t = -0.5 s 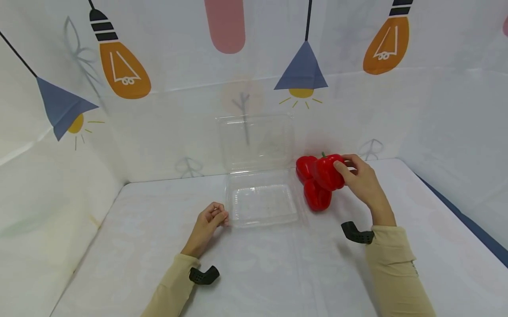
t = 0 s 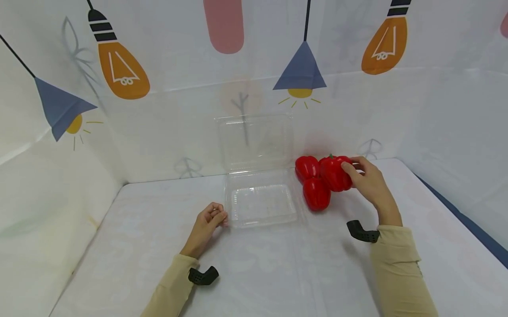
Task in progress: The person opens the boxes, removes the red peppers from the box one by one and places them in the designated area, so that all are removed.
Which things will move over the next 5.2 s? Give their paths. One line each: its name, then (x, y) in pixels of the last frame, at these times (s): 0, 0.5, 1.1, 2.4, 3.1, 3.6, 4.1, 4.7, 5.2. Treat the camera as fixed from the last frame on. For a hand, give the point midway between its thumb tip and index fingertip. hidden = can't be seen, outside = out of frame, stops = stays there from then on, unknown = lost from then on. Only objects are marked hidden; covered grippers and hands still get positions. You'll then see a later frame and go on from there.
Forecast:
red bell pepper: (337, 173) (341, 176) (344, 180) (343, 190) stops
clear plastic clamshell box: (258, 175) (258, 175) (258, 175) (258, 175) (258, 175) (258, 175) (259, 175) (260, 189) (264, 228)
right hand: (349, 161) (353, 164) (356, 168) (353, 179) (352, 182) stops

